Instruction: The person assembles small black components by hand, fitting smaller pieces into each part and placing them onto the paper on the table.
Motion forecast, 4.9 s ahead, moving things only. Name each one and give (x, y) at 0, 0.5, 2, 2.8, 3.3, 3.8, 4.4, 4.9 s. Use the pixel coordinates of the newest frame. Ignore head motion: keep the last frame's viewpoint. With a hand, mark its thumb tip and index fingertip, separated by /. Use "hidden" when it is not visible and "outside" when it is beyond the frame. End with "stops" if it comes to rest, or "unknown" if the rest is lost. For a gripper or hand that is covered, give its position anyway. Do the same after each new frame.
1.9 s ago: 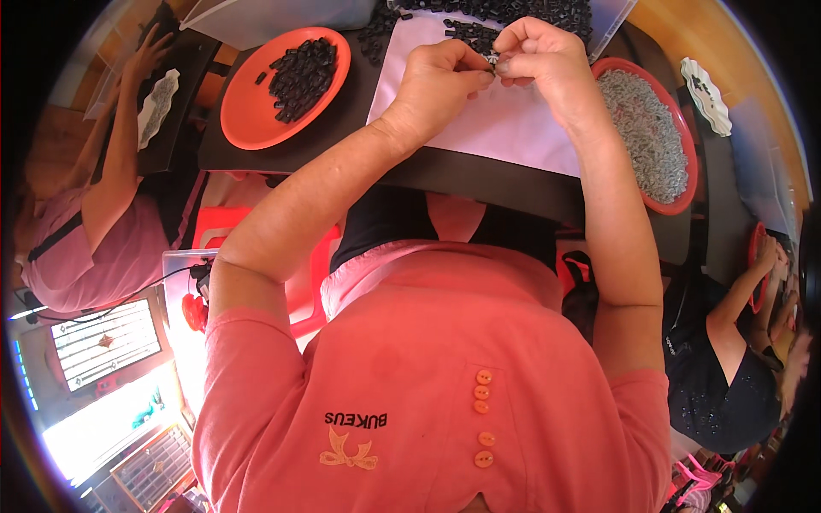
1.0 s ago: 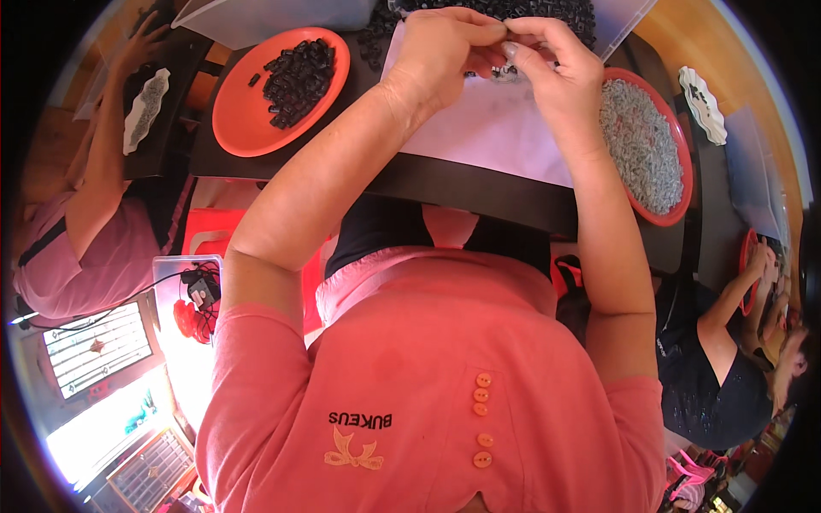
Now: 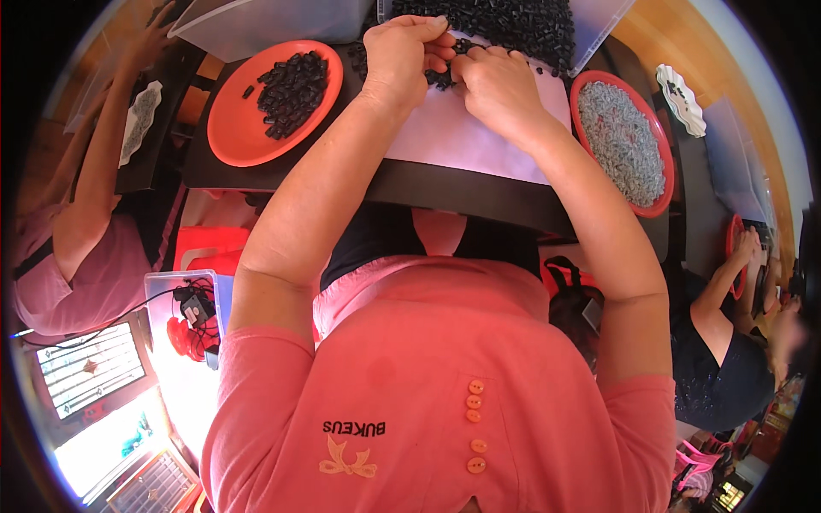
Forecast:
small black plastic component: hidden hidden (486, 36) (485, 49) (486, 45) (488, 51) stops
left hand: (443, 21)/(443, 28) (434, 19)/(440, 25) (475, 35)/(477, 44) (478, 45)/(481, 55) (474, 42)/(478, 54) (480, 45)/(477, 56) (482, 54)/(479, 65) (486, 61)/(485, 62)
right hand: (464, 85)/(466, 82) (428, 79)/(421, 73) (497, 30)/(492, 17) (492, 48)/(487, 43) (492, 46)/(489, 39) (497, 51)/(488, 41) (502, 53)/(497, 45) (505, 54)/(499, 44)

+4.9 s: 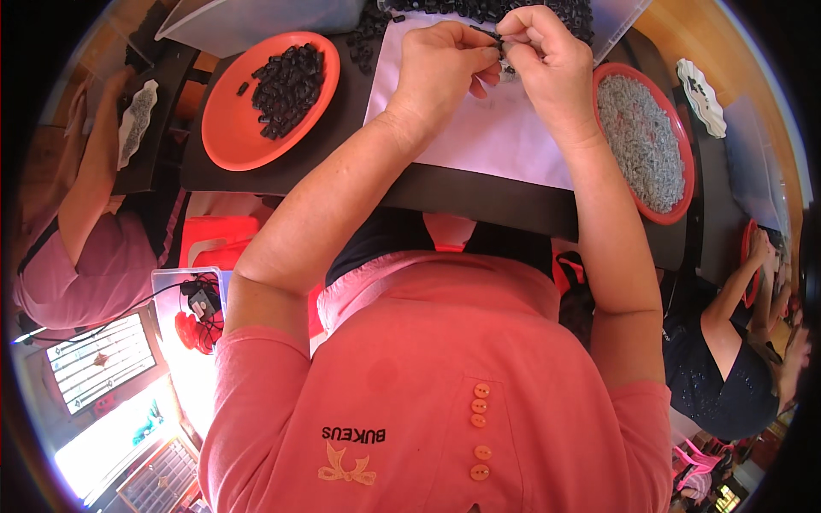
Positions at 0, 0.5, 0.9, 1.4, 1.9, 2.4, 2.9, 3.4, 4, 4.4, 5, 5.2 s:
left hand: (496, 49)/(495, 50) (490, 48)/(493, 47) (494, 51)/(495, 54) (490, 43)/(488, 52) (498, 49)/(500, 42) (484, 38)/(488, 25) (476, 35)/(478, 23) (474, 34)/(482, 22) (462, 35)/(477, 22) (476, 32)/(485, 21) (476, 43)/(492, 26) (485, 31)/(495, 23)
right hand: (518, 42)/(510, 31) (513, 48)/(498, 32) (515, 48)/(504, 35) (504, 42)/(486, 28) (517, 46)/(511, 26) (506, 45)/(494, 33) (496, 45)/(481, 22) (491, 40)/(501, 27) (484, 49)/(457, 33) (491, 38)/(498, 26) (493, 56)/(476, 46) (497, 51)/(483, 38)

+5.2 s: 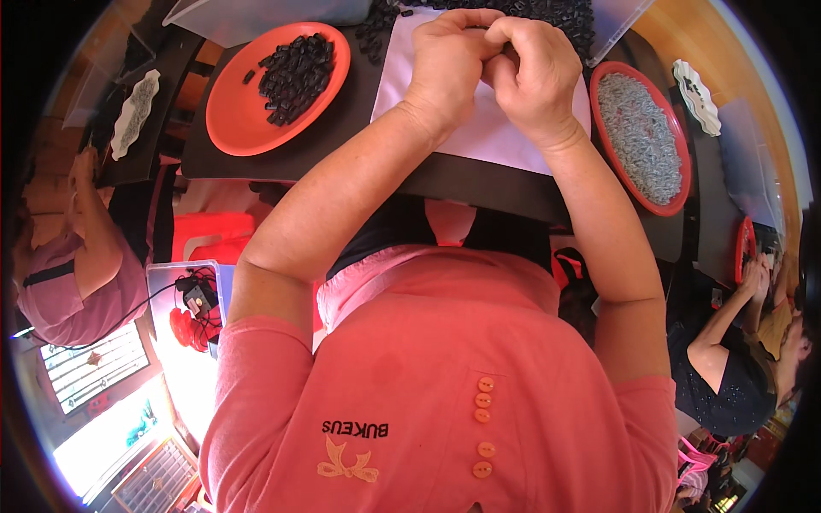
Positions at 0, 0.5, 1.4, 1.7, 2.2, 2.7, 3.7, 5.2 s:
small black plastic component: (506, 31) (510, 31) (519, 37) (516, 35) (517, 35) (519, 41) (515, 39) (502, 44)
left hand: (492, 27)/(501, 21) (500, 30)/(508, 38) (501, 33)/(508, 47) unknown
right hand: (504, 47)/(493, 33) (514, 37)/(508, 13) (542, 38)/(546, 22) (521, 32)/(514, 18) (522, 32)/(516, 29) (536, 39)/(524, 28) (529, 39)/(517, 27) (509, 47)/(497, 29)

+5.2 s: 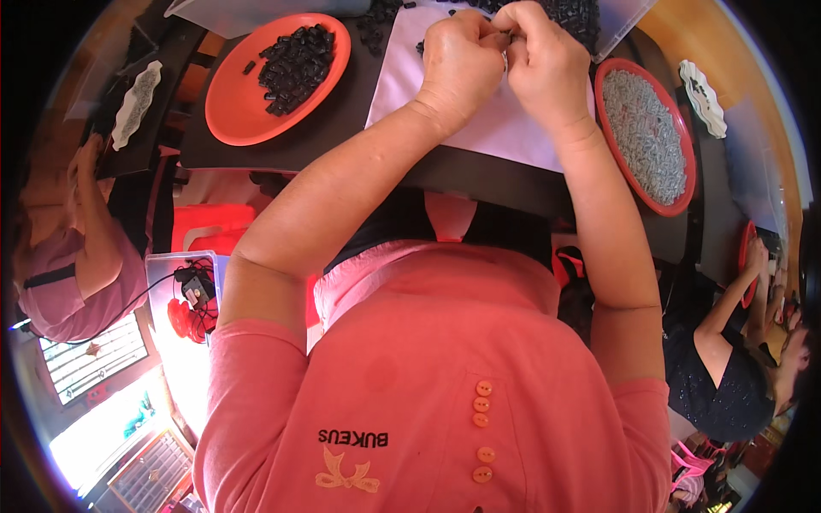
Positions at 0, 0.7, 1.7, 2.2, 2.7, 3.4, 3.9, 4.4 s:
left hand: (497, 36)/(493, 41) (496, 36)/(497, 42) (495, 40)/(501, 48) (493, 41)/(497, 52) (501, 44)/(502, 54) (499, 45)/(500, 57) (495, 41)/(497, 46) (481, 37)/(491, 44)
right hand: (513, 41)/(500, 22) (500, 45)/(487, 30) (508, 52)/(499, 28) (507, 48)/(493, 27) (531, 39)/(510, 20) (516, 45)/(500, 31) (507, 50)/(486, 27) (488, 53)/(473, 33)

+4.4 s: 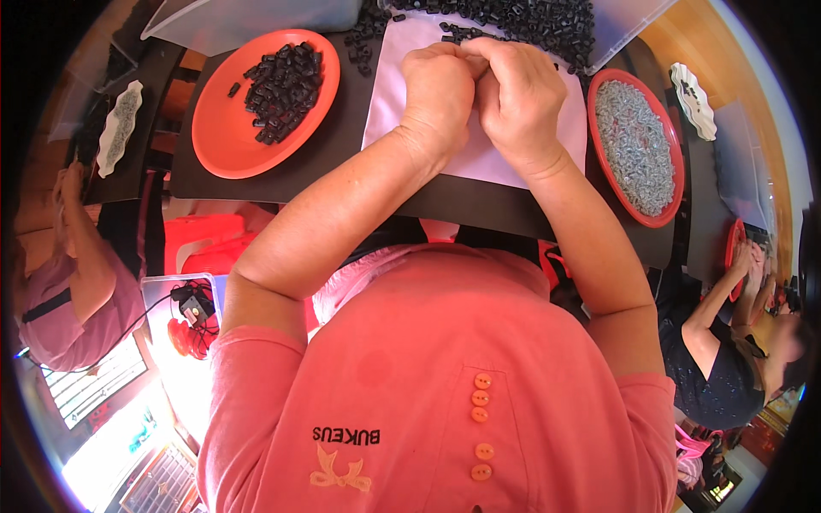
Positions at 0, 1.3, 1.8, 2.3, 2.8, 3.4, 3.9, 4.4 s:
small black plastic component: hidden hidden hidden hidden hidden hidden (504, 46) (492, 30)

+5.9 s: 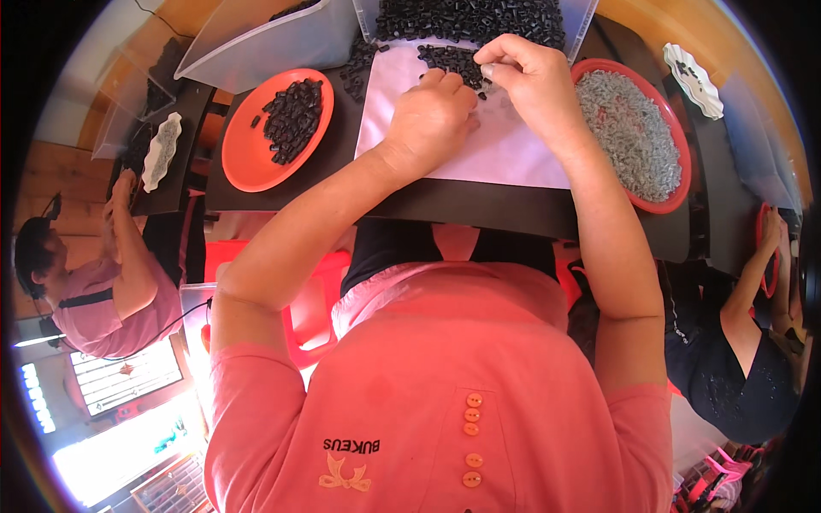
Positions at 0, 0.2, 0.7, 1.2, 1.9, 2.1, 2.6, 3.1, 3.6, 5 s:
small black plastic component: hidden hidden (484, 48) (478, 50) (470, 52) (468, 52) (483, 52) (462, 34) (461, 38) hidden
left hand: (469, 119)/(469, 108) (467, 112)/(465, 106) (473, 49)/(474, 56) (448, 76)/(459, 68) (464, 59)/(469, 59) (461, 53)/(468, 53) (467, 47)/(479, 48) (451, 31)/(465, 38) (450, 38)/(459, 44) (426, 31)/(443, 32)
right hand: (486, 67)/(480, 60) (493, 71)/(485, 61) (498, 45)/(489, 40) (492, 63)/(489, 63) (463, 53)/(466, 53) (469, 47)/(471, 50) (484, 58)/(478, 44) (483, 88)/(475, 86) (497, 100)/(489, 95) (434, 83)/(424, 72)

